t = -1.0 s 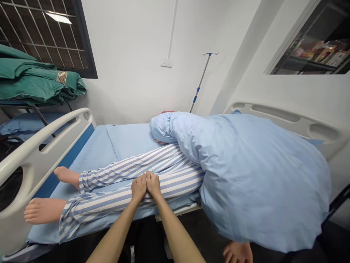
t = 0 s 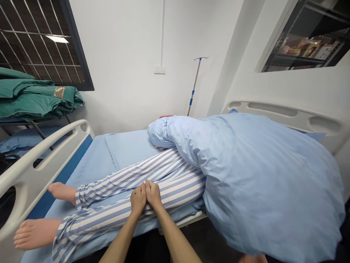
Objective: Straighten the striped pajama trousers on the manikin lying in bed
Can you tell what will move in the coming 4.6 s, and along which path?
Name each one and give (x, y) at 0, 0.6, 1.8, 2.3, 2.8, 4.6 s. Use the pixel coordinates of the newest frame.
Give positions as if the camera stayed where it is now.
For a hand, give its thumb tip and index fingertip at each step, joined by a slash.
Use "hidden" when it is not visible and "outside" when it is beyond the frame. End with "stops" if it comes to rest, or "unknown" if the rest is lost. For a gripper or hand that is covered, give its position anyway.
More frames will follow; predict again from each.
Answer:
left hand: (144, 184)/(147, 190) (147, 177)/(151, 186) (152, 186)/(153, 187) (151, 174)/(155, 184) (155, 181)/(157, 184) (163, 179)/(163, 177)
right hand: (148, 180)/(144, 189) (151, 178)/(149, 187) (155, 177)/(153, 187) (158, 176)/(156, 185) (155, 176)/(152, 185) (165, 174)/(162, 177)

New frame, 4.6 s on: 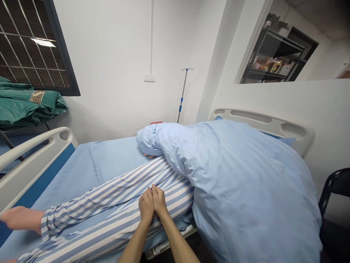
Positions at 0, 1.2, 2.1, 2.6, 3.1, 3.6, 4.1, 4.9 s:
left hand: (150, 192)/(150, 189) (153, 186)/(156, 193) (155, 183)/(159, 189) (156, 186)/(159, 188) unknown
right hand: (151, 186)/(148, 190) (156, 182)/(155, 193) (157, 180)/(155, 191) (159, 181)/(156, 190) (161, 180)/(158, 189) (165, 178)/(163, 187) (162, 178)/(162, 187) (167, 176)/(168, 185)

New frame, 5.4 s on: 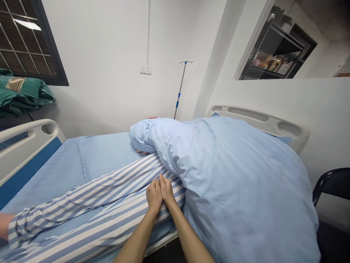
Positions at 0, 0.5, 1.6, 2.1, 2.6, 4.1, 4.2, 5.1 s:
blue and white striped pajama trousers: (115, 207) (111, 206) (114, 206) (114, 204) (109, 211) (106, 215) (111, 213) (94, 224)
left hand: (157, 179)/(161, 186) (156, 182)/(159, 182) (162, 171)/(167, 180) (162, 178)/(165, 183) (163, 179)/(166, 185) (25, 249)/(35, 244) unknown

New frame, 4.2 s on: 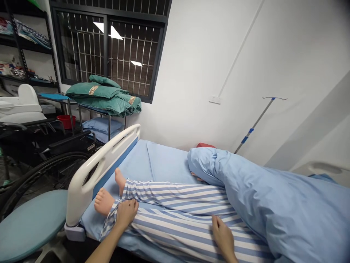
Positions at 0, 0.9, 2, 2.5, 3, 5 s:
right hand: (212, 216)/(210, 224) (143, 199)/(141, 208) (145, 198)/(142, 207) (135, 195)/(132, 204) (138, 196)/(132, 202) (148, 194)/(142, 201)

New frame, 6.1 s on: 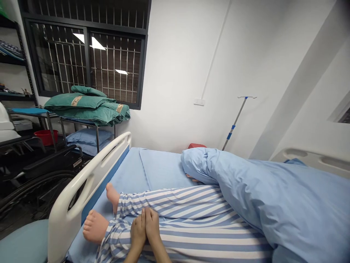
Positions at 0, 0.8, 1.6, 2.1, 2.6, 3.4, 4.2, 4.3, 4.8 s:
left hand: (144, 217)/(145, 213) (146, 204)/(146, 218) (147, 208)/(150, 215) (148, 208)/(152, 217) (149, 209)/(151, 212) (152, 210)/(154, 214) (153, 214)/(155, 220) (153, 214)/(155, 219) (157, 214)/(159, 217)
right hand: (147, 207)/(146, 218) (148, 211)/(148, 218) (150, 212)/(150, 217) (151, 209)/(151, 214) (154, 211)/(151, 222) (158, 212)/(155, 218) (160, 215)/(155, 223) (160, 216)/(156, 222) (164, 216)/(161, 221)

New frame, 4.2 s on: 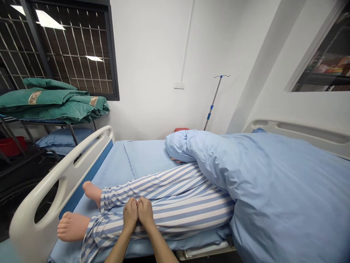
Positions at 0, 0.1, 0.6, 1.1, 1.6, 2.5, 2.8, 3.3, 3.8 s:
left hand: (134, 201)/(137, 206) (135, 201)/(137, 205) (138, 201)/(140, 203) (137, 203)/(139, 206) (138, 197)/(141, 199) (146, 189)/(149, 198) (145, 194)/(148, 202) (147, 196)/(149, 200) (147, 201)/(148, 196)
right hand: (141, 201)/(137, 208) (142, 201)/(137, 208) (145, 200)/(142, 205) (144, 201)/(142, 205) (147, 194)/(142, 201) (151, 192)/(145, 199) (151, 192)/(146, 200) (152, 191)/(148, 201) (156, 193)/(152, 202)

